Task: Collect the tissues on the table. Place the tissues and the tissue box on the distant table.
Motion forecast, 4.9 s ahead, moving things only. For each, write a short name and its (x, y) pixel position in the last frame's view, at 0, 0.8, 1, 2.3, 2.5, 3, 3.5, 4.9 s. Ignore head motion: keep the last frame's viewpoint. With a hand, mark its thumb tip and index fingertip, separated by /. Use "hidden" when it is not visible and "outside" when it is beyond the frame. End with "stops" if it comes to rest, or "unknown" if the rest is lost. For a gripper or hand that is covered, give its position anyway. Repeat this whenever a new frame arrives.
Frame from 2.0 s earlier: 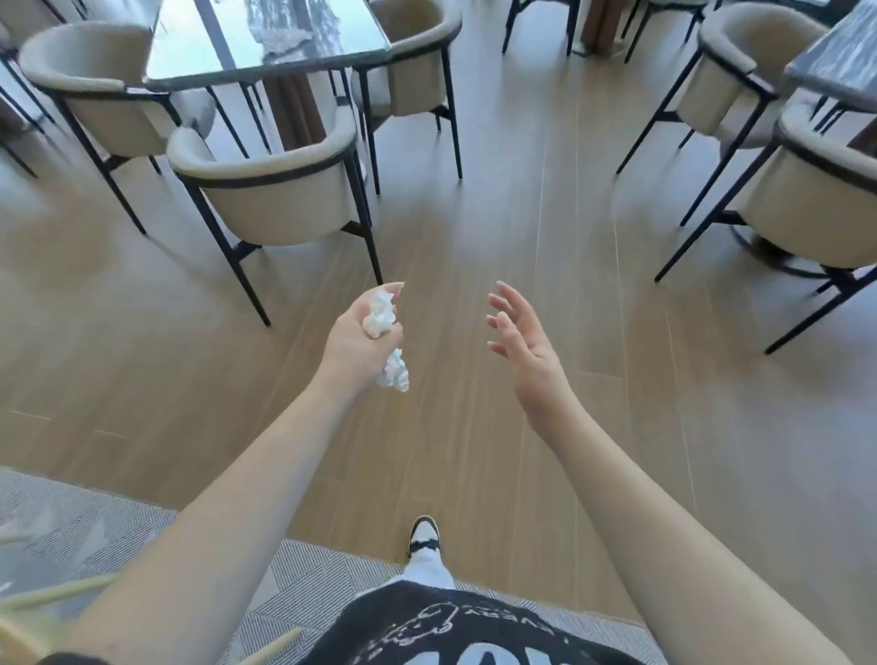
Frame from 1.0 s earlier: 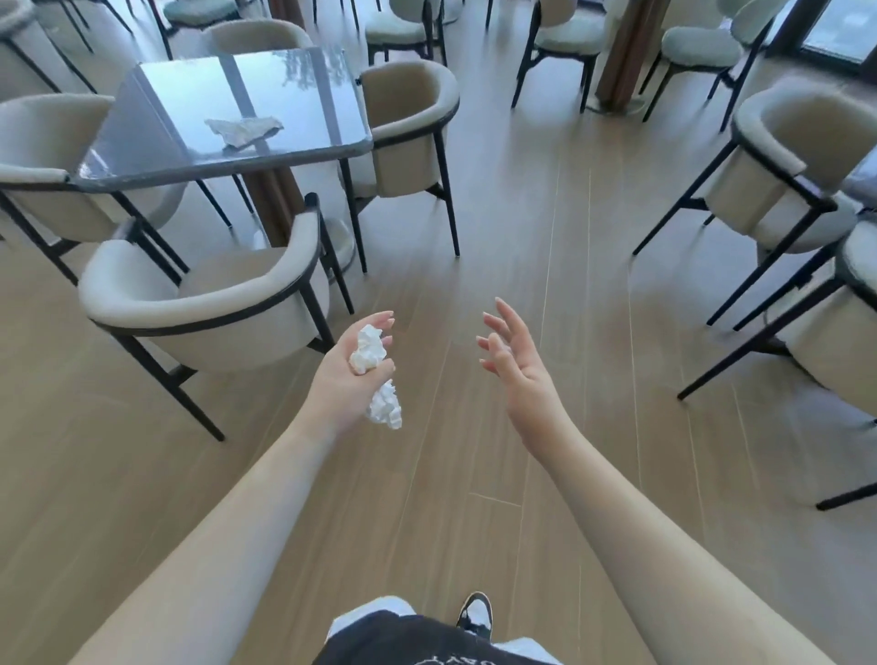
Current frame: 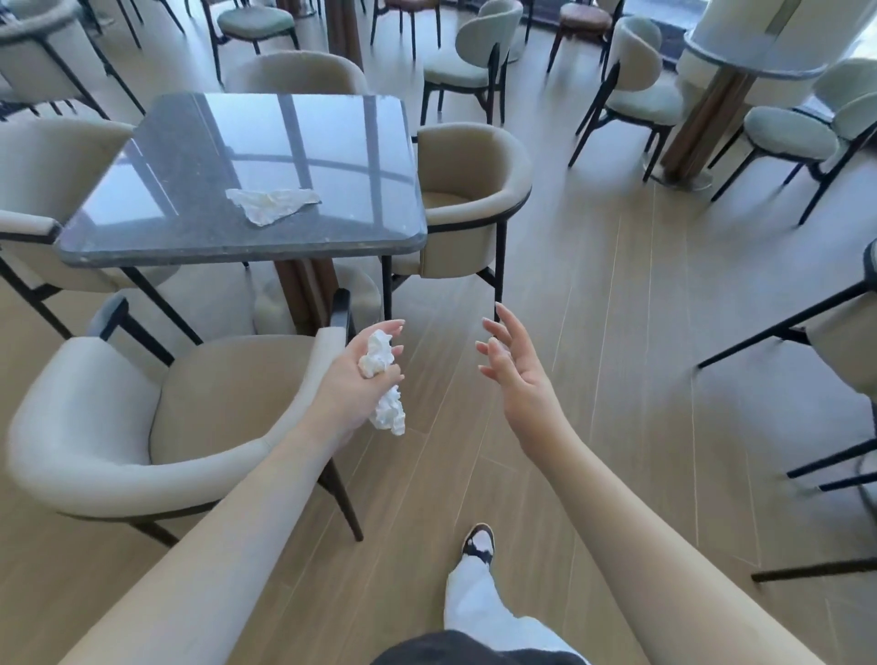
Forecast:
crumpled white tissue wad: (382, 374) (367, 203) (325, 172) (285, 174) (284, 177) (295, 159) (311, 145) (516, 105)
loose white tissue: (270, 204) (270, 204) (270, 204) (265, 200) (269, 210) (279, 184) (291, 125) hidden
left hand: (397, 367)/(406, 326) (374, 204)/(374, 171) (333, 171)/(330, 143) (288, 171)/(271, 155) (287, 174)/(270, 161) (297, 155)/(276, 136) (315, 141)/(272, 114) (520, 101)/(518, 89)
right hand: (489, 340)/(492, 304) (436, 170)/(437, 150) (401, 146)/(401, 126) (295, 210)/(272, 191) (302, 206)/(280, 199) (307, 179)/(301, 181) (320, 143)/(314, 137) (556, 83)/(550, 78)

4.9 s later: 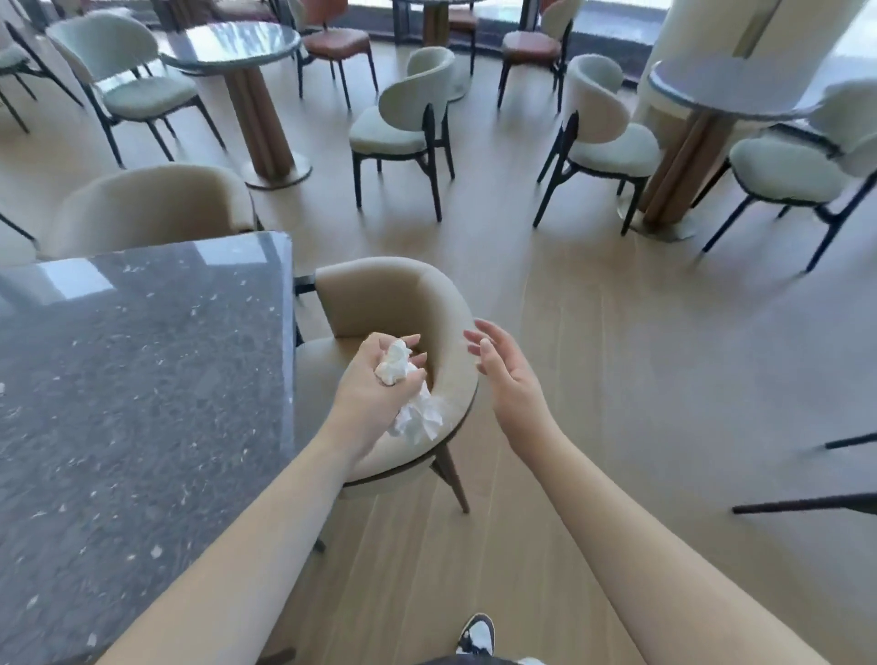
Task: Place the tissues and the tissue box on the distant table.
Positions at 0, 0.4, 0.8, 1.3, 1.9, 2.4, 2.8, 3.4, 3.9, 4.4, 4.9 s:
crumpled white tissue wad: (407, 388) (514, 337) (554, 258) (594, 201) (595, 157) (534, 125) (542, 98) (543, 54) (506, 28) (507, 10) outside
left hand: (416, 375)/(408, 355) (516, 329)/(531, 304) (554, 252)/(574, 225) (596, 197)/(609, 165) (596, 150)/(598, 122) (532, 121)/(539, 103) (542, 93)/(546, 81) (544, 48)/(545, 37) (507, 22)/(507, 12) (508, 7)/outside outside
right hand: (480, 341)/(469, 322) (593, 301)/(585, 283) (626, 250)/(620, 235) (643, 192)/(636, 181) (649, 129)/(642, 119) (582, 97)/(583, 84) (577, 80)/(578, 69) (575, 41)/(575, 32) (540, 18)/(541, 9) outside outside

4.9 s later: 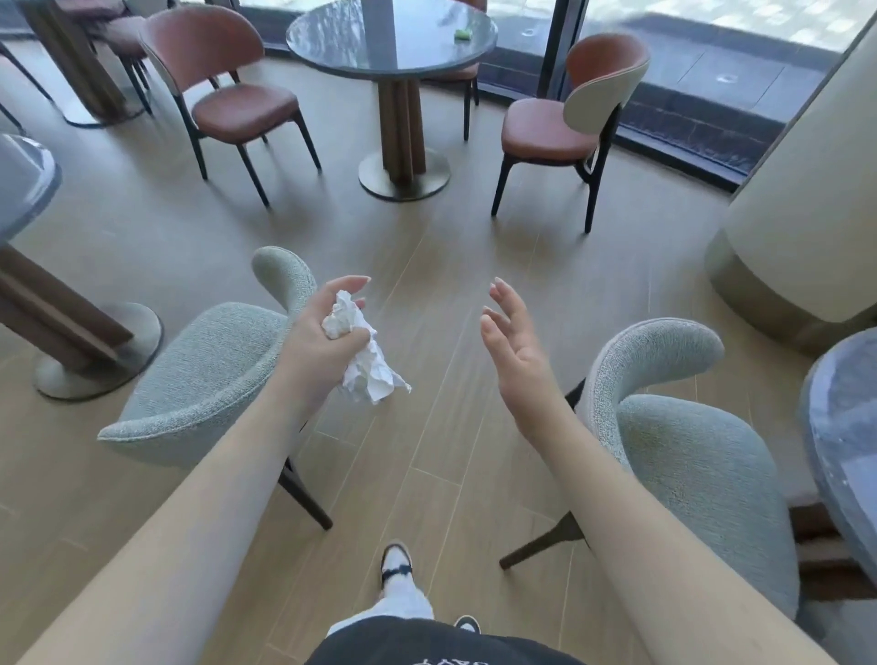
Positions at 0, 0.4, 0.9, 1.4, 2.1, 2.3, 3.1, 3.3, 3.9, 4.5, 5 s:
crumpled white tissue wad: (359, 348) (363, 224) (404, 137) (447, 75) (427, 7) (430, 6) outside outside outside (438, 1) outside
green tissue pack: (463, 34) (463, 34) (463, 34) (463, 34) (463, 34) (463, 34) (463, 34) (463, 34) (463, 34) (461, 38) outside
left hand: (362, 335)/(370, 284) (362, 217)/(367, 173) (405, 131)/(413, 98) (448, 70)/(454, 44) (428, 2)/outside (430, 3)/outside outside outside outside outside outside
right hand: (482, 319)/(491, 280) (443, 191)/(453, 166) (468, 111)/(476, 95) (500, 42)/(505, 29) outside outside outside outside (459, 16)/(464, 15) (467, 40)/(464, 39) outside

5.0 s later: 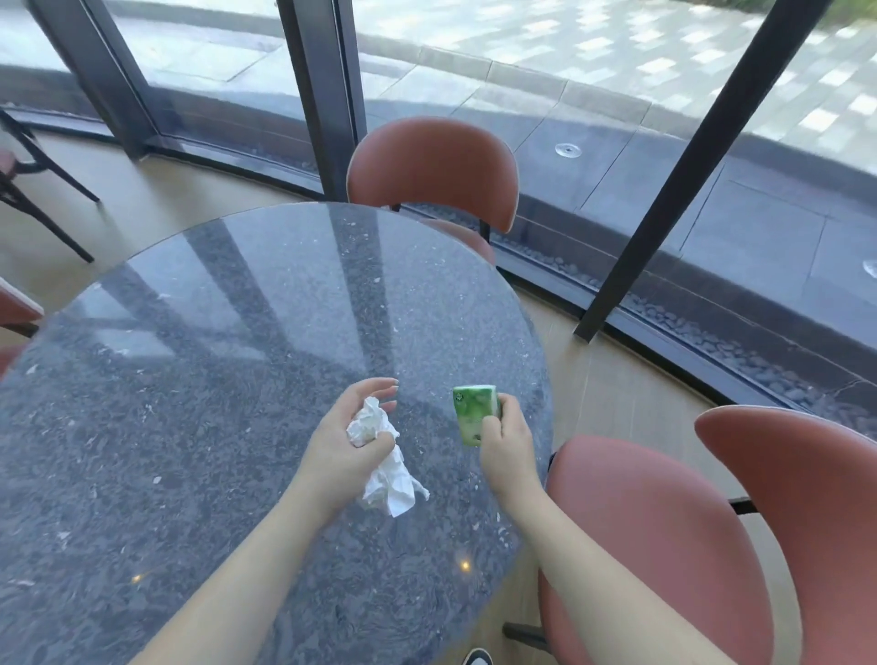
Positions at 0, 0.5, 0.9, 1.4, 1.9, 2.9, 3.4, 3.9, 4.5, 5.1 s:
crumpled white tissue wad: (382, 457) (369, 325) (248, 40) hidden hidden hidden hidden hidden hidden hidden
green tissue pack: (476, 411) (497, 294) outside hidden hidden hidden hidden hidden hidden hidden
left hand: (382, 440)/(399, 385) (371, 298)/(387, 201) outside unknown
right hand: (488, 419)/(476, 411) (490, 276)/(489, 267) outside unknown

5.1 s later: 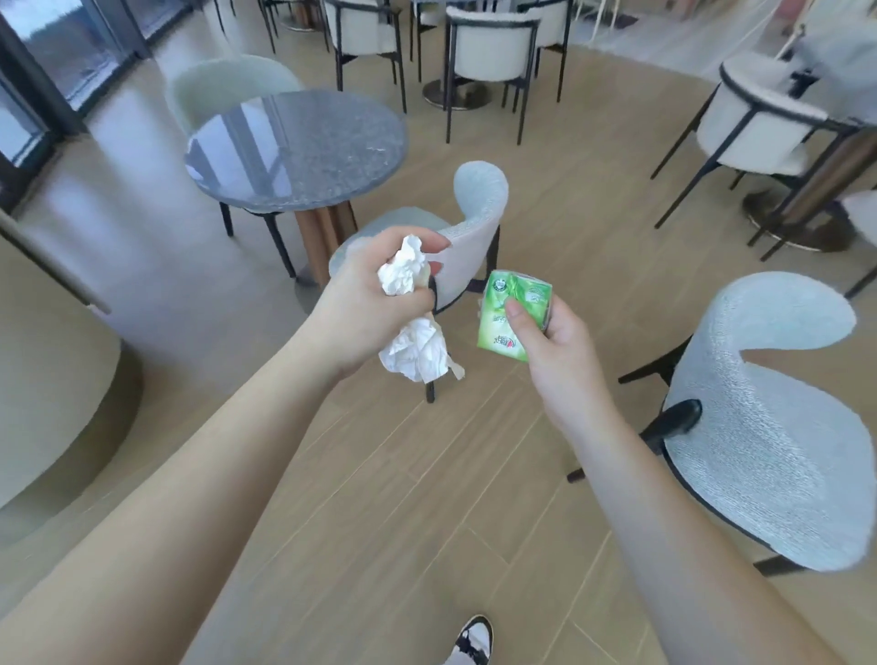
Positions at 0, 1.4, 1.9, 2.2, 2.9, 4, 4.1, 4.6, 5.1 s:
crumpled white tissue wad: (412, 310) (609, 81) (625, 42) (606, 18) outside outside outside outside outside
green tissue pack: (514, 315) (686, 95) (671, 52) (663, 17) outside outside outside outside outside
left hand: (423, 296)/(445, 250) (613, 76)/(632, 51) (627, 36)/(643, 15) (608, 14)/outside outside outside outside outside outside
right hand: (507, 301)/(498, 293) (685, 87)/(684, 84) (672, 44)/(670, 42) (663, 12)/(662, 7) outside outside outside outside outside

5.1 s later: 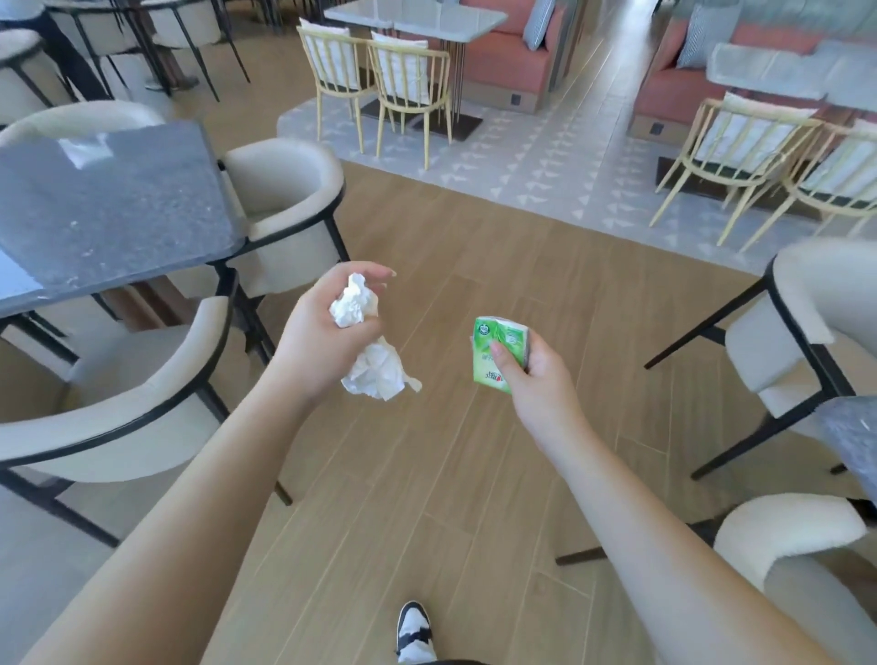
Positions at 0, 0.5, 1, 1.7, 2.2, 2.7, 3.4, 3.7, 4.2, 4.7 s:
crumpled white tissue wad: (367, 339) (424, 212) (454, 139) (401, 69) (398, 48) (368, 37) (320, 13) (309, 4) outside outside
green tissue pack: (500, 354) (516, 221) (517, 125) (441, 56) (434, 40) (403, 32) (360, 12) outside outside outside
left hand: (371, 324)/(389, 275) (426, 203)/(439, 168) (456, 132)/(465, 106) (402, 64)/(408, 43) (398, 43)/(401, 27) (367, 33)/(366, 16) (319, 12)/outside (307, 3)/outside outside outside
right hand: (493, 343)/(486, 331) (510, 213)/(506, 205) (512, 117)/(509, 112) (438, 49)/(435, 50) (429, 37)/(427, 32) (400, 29)/(397, 30) (357, 9)/(357, 11) outside outside outside

